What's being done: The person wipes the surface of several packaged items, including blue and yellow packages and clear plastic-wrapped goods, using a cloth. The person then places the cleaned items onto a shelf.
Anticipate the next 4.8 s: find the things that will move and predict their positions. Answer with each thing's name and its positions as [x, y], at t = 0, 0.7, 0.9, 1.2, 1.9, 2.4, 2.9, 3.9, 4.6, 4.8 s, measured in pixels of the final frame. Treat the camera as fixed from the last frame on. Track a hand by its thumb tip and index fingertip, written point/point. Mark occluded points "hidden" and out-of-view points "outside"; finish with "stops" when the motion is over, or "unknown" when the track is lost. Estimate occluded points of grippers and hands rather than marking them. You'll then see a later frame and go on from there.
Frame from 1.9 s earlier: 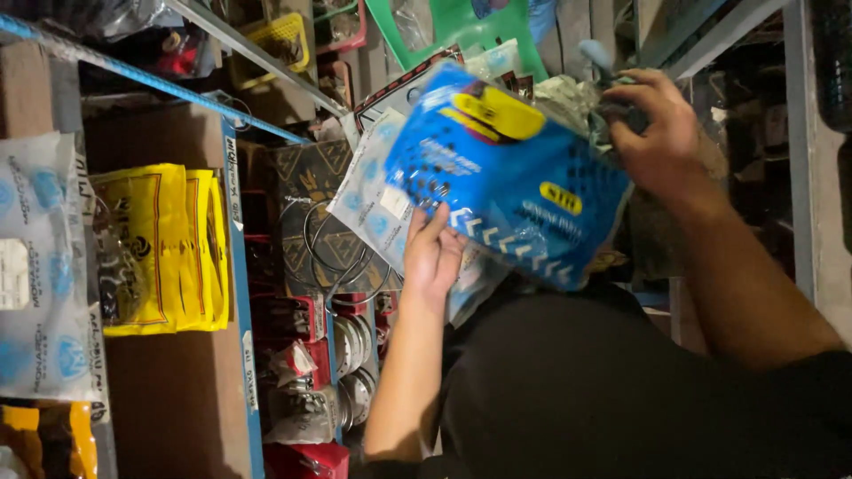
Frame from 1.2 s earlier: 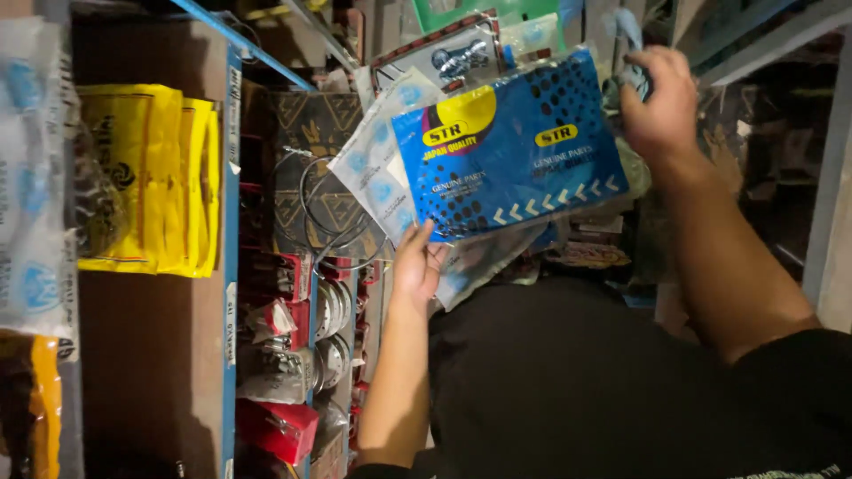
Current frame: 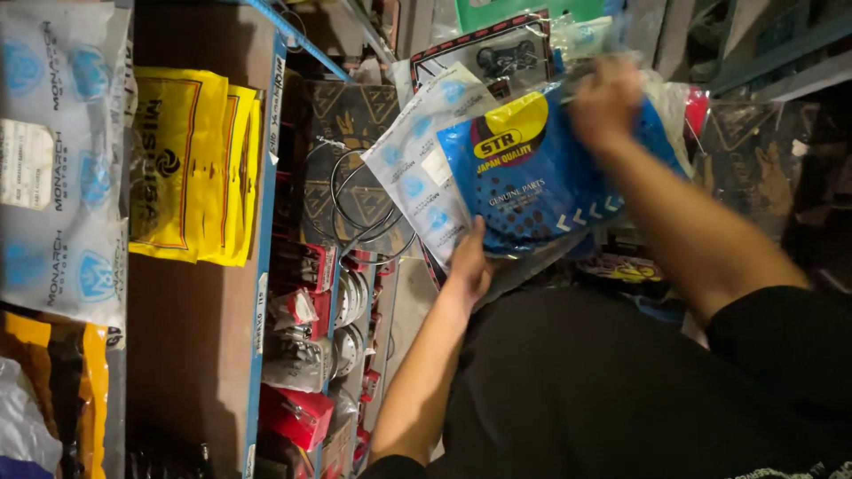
blue and yellow STR package: [552, 162] [574, 162] [559, 159] [567, 161] [566, 162] [575, 160] [577, 162] [579, 159] [574, 153] [581, 162]
light blue-grey cloth: [586, 77] [560, 206] [639, 162] [598, 104] [643, 76] [531, 206] [618, 168] [520, 231] [473, 200] [537, 142]
left hand: [474, 221]/[491, 219] [508, 218]/[503, 216] [509, 219]/[503, 215] [504, 221]/[499, 212] [506, 226]/[505, 212] [501, 229]/[501, 216] [509, 225]/[509, 221] [501, 216]/[500, 225] [484, 237]/[491, 237] [503, 228]/[506, 241]
right hand: [593, 80]/[597, 59] [576, 240]/[561, 221] [636, 182]/[634, 154] [591, 122]/[591, 106] [636, 92]/[641, 71] [532, 240]/[522, 221] [606, 191]/[604, 174] [519, 270]/[508, 245] [481, 226]/[463, 211] [540, 172]/[534, 160]

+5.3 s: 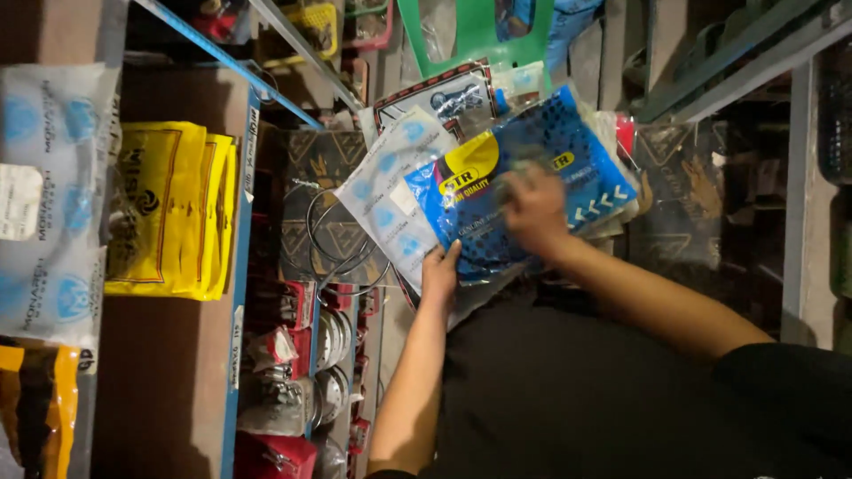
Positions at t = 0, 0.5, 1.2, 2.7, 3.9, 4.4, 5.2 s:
blue and yellow STR package: [522, 182] [516, 182] [530, 175] [468, 178] [183, 435] outside outside
light blue-grey cloth: [519, 170] [527, 106] [459, 170] [595, 210] hidden hidden hidden
left hand: [466, 243]/[468, 254] [458, 242]/[462, 255] [465, 246]/[469, 252] [421, 247]/[413, 233] outside outside outside
right hand: [505, 199]/[501, 178] [513, 132]/[510, 118] [465, 163]/[463, 164] [595, 215]/[595, 196] [321, 348]/[263, 299] [44, 462]/[20, 369] outside

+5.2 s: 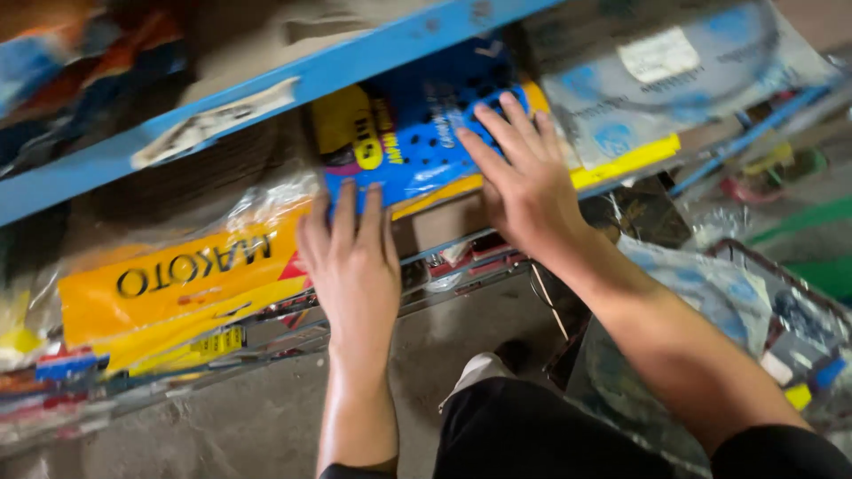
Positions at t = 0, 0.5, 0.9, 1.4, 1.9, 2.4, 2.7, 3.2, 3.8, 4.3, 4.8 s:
blue and yellow STR package: [423, 126] [522, 110] stops
light blue-grey cloth: hidden outside outside outside [713, 389] [794, 343] [731, 305] [730, 343] [728, 400] [772, 338] [643, 335]
translucent cable package with blue logos: [672, 333] [678, 353] [677, 348] [687, 355] [745, 411] [734, 410] [724, 394] [737, 386] [752, 403] [728, 413] [725, 388]
left hand: [389, 206]/[378, 188] [629, 346]/[634, 332] [622, 326]/[596, 295] [629, 315]/[606, 295] [671, 346]/[668, 337] [647, 371]/[650, 346] [637, 351]/[637, 334] [671, 327]/[674, 325] [615, 405]/[629, 385] [611, 398]/[617, 386] [580, 343]/[592, 343]
right hand: [484, 162]/[459, 130] [690, 412]/[705, 391] outside outside [644, 397]/[671, 369] [742, 346]/[772, 326] [690, 317]/[692, 300] [680, 353]/[704, 326] [679, 396]/[729, 380] [713, 343]/[742, 319] [619, 357]/[629, 333]

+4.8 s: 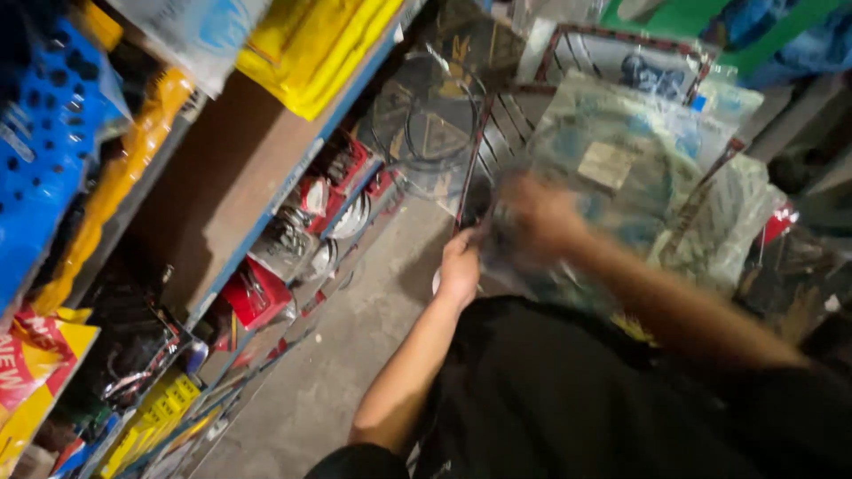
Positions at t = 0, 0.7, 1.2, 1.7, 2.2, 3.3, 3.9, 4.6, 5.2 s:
light blue-grey cloth: [503, 206] [504, 249] [686, 137] [616, 187] [657, 172] [581, 243] [627, 222] [616, 154] [625, 178]
translucent cable package with blue logos: [606, 200] [594, 193] [582, 168] [587, 167] [584, 179] [587, 175] [614, 218] [605, 229] [614, 220]
left hand: [479, 236]/[489, 229] [504, 260]/[507, 252] [531, 227]/[534, 219] [561, 248]/[547, 243] [534, 255]/[528, 240] [496, 212]/[495, 200] [553, 272]/[543, 246] [523, 245]/[521, 204] [525, 254]/[526, 208]
right hand: [511, 230]/[505, 204] [511, 255]/[507, 226] [669, 157]/[687, 126] [620, 213]/[610, 193] [624, 203]/[641, 173] [581, 274]/[576, 236] [600, 241]/[627, 208] [584, 178]/[619, 140] [609, 190]/[612, 165]

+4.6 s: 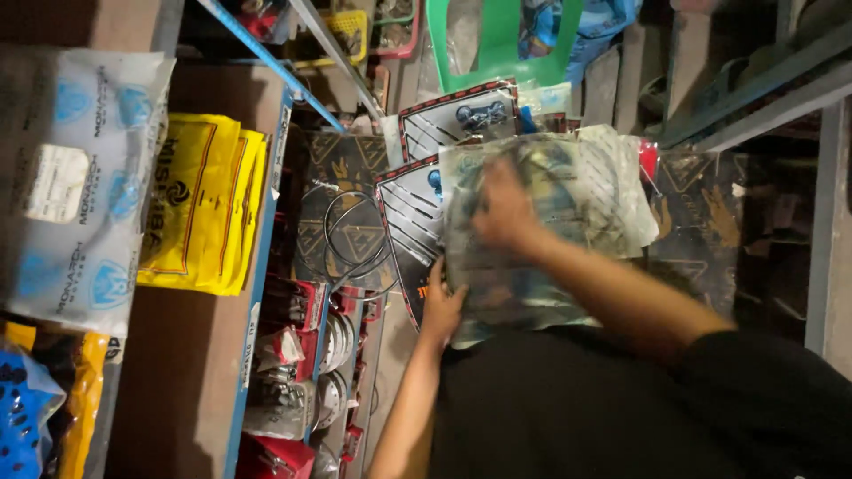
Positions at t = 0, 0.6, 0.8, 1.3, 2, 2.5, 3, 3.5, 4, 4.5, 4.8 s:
light blue-grey cloth: [487, 184] [501, 199] [490, 208] [472, 175] [450, 198] [460, 208] [481, 223] [522, 210] [525, 189] [528, 185] [506, 179]
translucent cable package with blue logos: [522, 239] [521, 230] [517, 233] [516, 233] [521, 227] [521, 233] [525, 233] [497, 231] [463, 222] [526, 235] [522, 236]
left hand: [470, 292]/[448, 260] [474, 298]/[453, 261] [471, 297]/[450, 261] [472, 302]/[450, 263] [467, 297]/[447, 261] [458, 260]/[457, 260] [460, 260]/[459, 262] [430, 259]/[430, 257] [414, 251]/[408, 252] [454, 245]/[452, 243] [452, 248]/[450, 244]
right hand: [477, 214]/[482, 172] [497, 215]/[485, 197] [486, 231]/[473, 207] [484, 191]/[458, 178] [445, 207]/[441, 203] [449, 221]/[446, 212] [479, 235]/[475, 224] [507, 232]/[506, 211] [510, 230]/[505, 208] [514, 213]/[518, 195] [491, 203]/[492, 182]

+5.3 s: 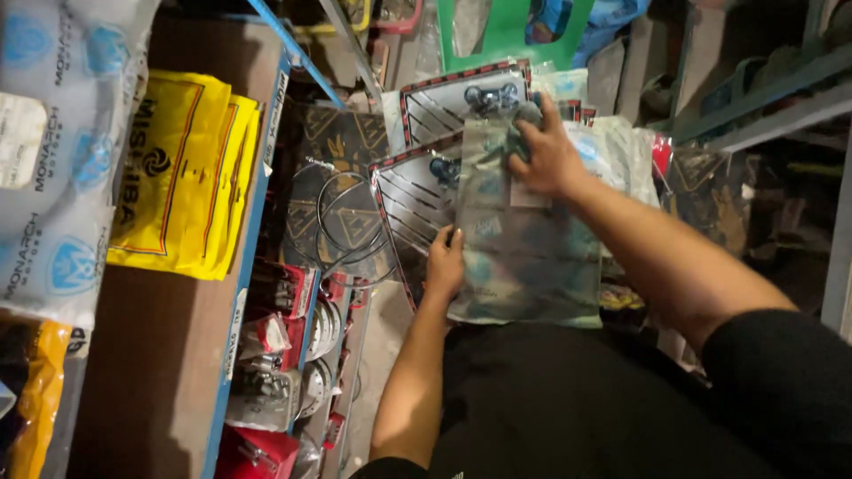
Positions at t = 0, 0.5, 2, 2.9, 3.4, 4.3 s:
light blue-grey cloth: [524, 130] [475, 233] [561, 144] [506, 153] [478, 171] [493, 157]
translucent cable package with blue logos: [530, 224] [529, 224] [531, 223] [514, 219] [542, 211] [568, 214]
left hand: [459, 234]/[461, 230] [455, 238]/[457, 232] [456, 236]/[460, 238] [452, 234]/[472, 234] [519, 190]/[507, 173] [538, 167]/[535, 146]
right hand: [515, 158]/[519, 123] [482, 267]/[468, 238] [540, 168]/[549, 164] [506, 190]/[509, 180] [480, 189]/[481, 197] [503, 185]/[502, 183]

